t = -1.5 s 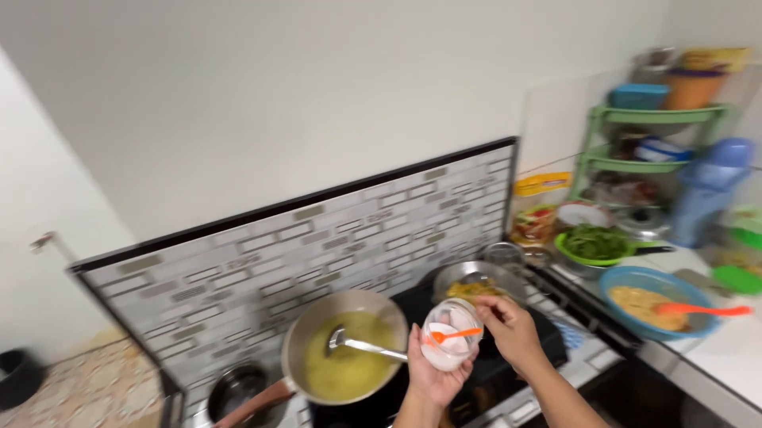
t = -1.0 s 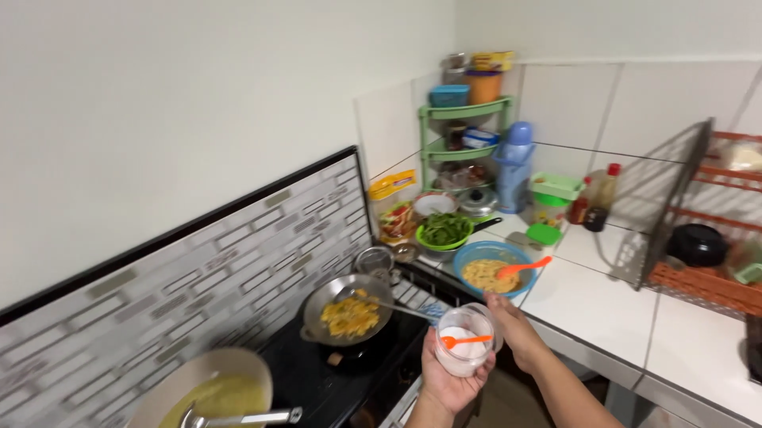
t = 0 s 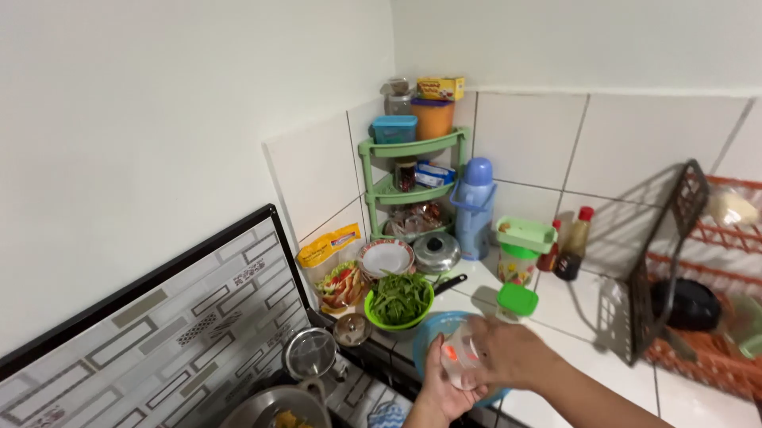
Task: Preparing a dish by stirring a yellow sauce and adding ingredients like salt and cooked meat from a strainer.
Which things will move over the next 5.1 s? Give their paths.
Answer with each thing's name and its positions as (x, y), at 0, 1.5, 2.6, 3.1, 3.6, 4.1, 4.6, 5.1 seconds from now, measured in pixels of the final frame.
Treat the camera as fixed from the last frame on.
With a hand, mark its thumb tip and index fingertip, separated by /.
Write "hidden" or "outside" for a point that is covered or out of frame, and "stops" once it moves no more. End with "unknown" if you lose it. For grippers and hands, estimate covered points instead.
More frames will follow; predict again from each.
clear salt container with orange spoon: (463, 359) (494, 281) hidden hidden hidden hidden hidden hidden
left hand: (436, 332)/(474, 336) (476, 297)/(476, 299) outside outside outside outside outside outside
right hand: (469, 373)/(471, 331) (489, 288)/(482, 261) outside outside outside outside outside outside

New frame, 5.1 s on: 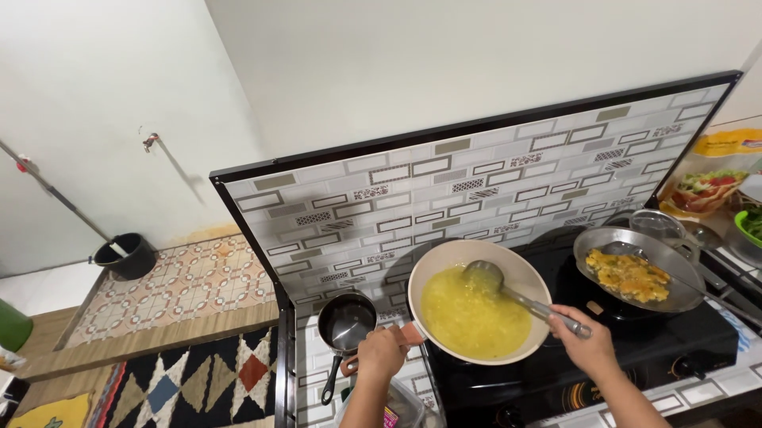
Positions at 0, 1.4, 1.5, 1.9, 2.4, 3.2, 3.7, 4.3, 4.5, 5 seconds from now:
metal ladle: (518, 297) (533, 296) (537, 303) (528, 332) (528, 304) (502, 290) (488, 319) (532, 308) (532, 295) (535, 313)
right hand: (552, 319)/(552, 308) (563, 329)/(566, 313) (569, 330)/(570, 316) (576, 336)/(568, 332) (574, 314)/(568, 308) (523, 315)/(524, 302) (534, 321)/(527, 317) (575, 321)/(567, 311) (567, 311)/(563, 302) (581, 321)/(574, 316)

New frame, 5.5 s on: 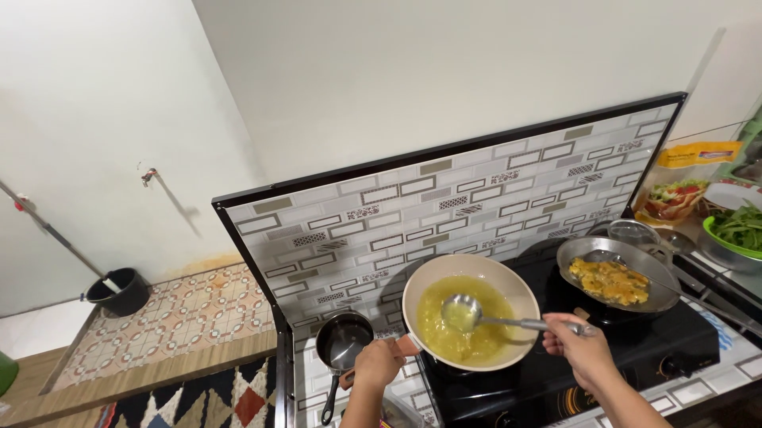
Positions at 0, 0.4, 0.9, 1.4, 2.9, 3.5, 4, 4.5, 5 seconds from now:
metal ladle: (502, 321) (509, 286) (503, 303) (473, 328) (486, 330) (520, 284) (510, 308) (485, 329) (515, 289)
right hand: (552, 320)/(546, 318) (537, 313)/(536, 301) (526, 325)/(524, 314) (517, 322)/(511, 321) (536, 322)/(531, 324) (547, 310)/(547, 298) (535, 330)/(535, 320) (533, 325)/(527, 325) (539, 310)/(538, 298)

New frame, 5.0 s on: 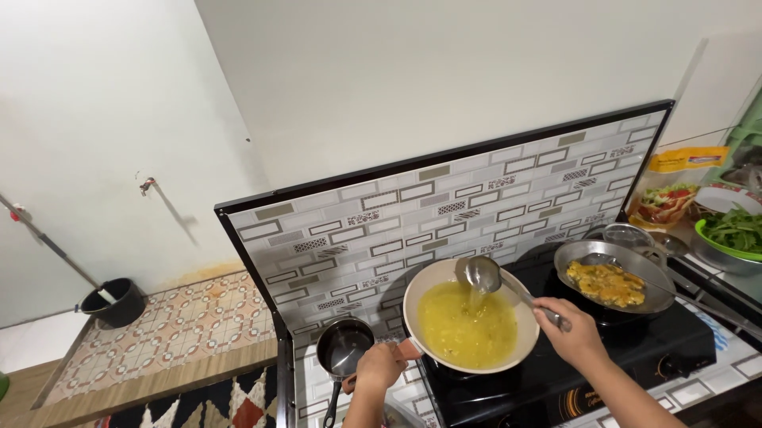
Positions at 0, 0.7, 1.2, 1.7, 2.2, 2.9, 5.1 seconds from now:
metal ladle: (514, 291) (526, 330) (487, 325) (493, 320) (509, 372) (483, 327) hidden
left hand: (405, 365)/(396, 354) (419, 342)/(408, 316) (434, 331)/(426, 305) (416, 373)/(398, 343) (407, 366)/(402, 351) (410, 368)/(403, 347) (737, 365)/(738, 332)
right hand: (539, 312)/(537, 300) (553, 321)/(550, 321) (519, 318)/(516, 318) (528, 361)/(512, 350) outside/(545, 414) (518, 376)/(501, 366) outside

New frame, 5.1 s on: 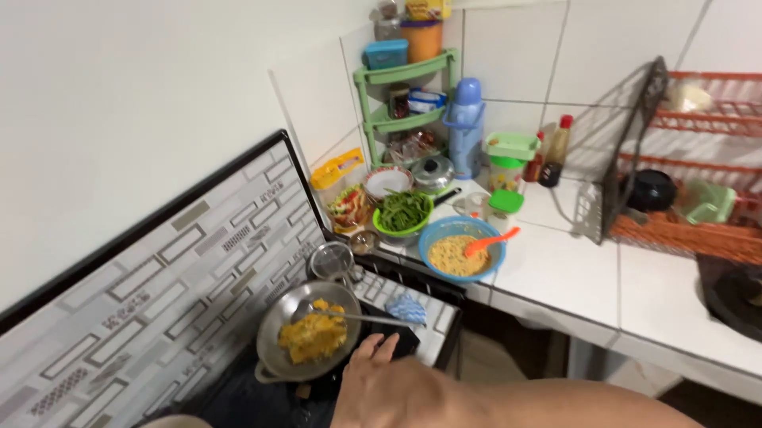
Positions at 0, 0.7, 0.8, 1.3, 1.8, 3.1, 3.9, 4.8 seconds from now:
green colander of leafy greens: (404, 213) (404, 213) (404, 213) (409, 219) (390, 197) (414, 194) (559, 228) (571, 283)
steel saucepan of cooked meat: (404, 237) (404, 237) (404, 237) (404, 237) (404, 237) (429, 205) (603, 203) (603, 187)
left hand: (401, 370)/(393, 335) (419, 280)/(406, 273) (423, 270)/(411, 267) (411, 246)/(412, 260) (391, 224)/(392, 223) (405, 230)/(408, 229) (528, 267)/(532, 265) (551, 317)/(555, 314)
right hand: outside (437, 227)/(442, 226) (440, 228)/(445, 233) (430, 224)/(428, 228) (423, 198)/(421, 205) (458, 194)/(457, 187) (628, 243)/(638, 237) (643, 219)/(647, 216)

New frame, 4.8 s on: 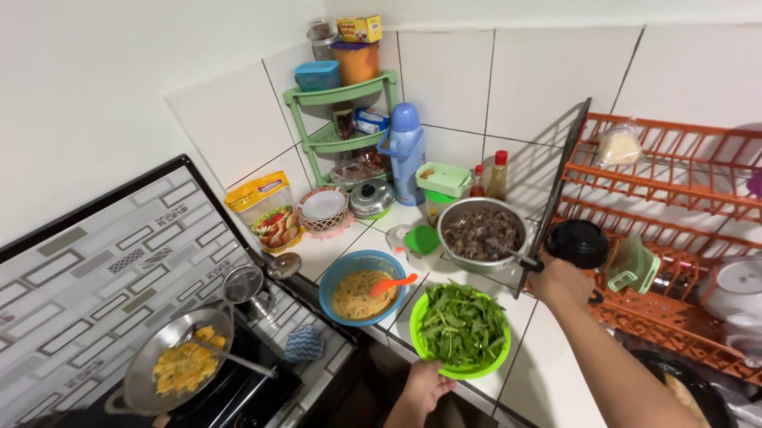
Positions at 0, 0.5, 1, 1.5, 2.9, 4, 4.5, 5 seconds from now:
green colander of leafy greens: (461, 329) (469, 325) (471, 322) (467, 329) (475, 309) hidden hidden hidden
steel saucepan of cooked meat: (482, 234) (493, 268) (488, 279) (484, 272) (309, 304) outside outside outside
small metal spoon: (514, 253) (514, 253) (514, 253) (514, 253) (514, 253) (514, 253) outside outside
left hand: (441, 361)/(448, 358) (463, 351)/(466, 350) (464, 336)/(461, 336) (453, 355)/(454, 350) (371, 322)/(377, 313) outside outside outside
right hand: (531, 273)/(541, 269) (545, 306)/(557, 301) (541, 311)/(551, 307) (539, 309)/(548, 296) (387, 328)/(384, 303) outside outside outside

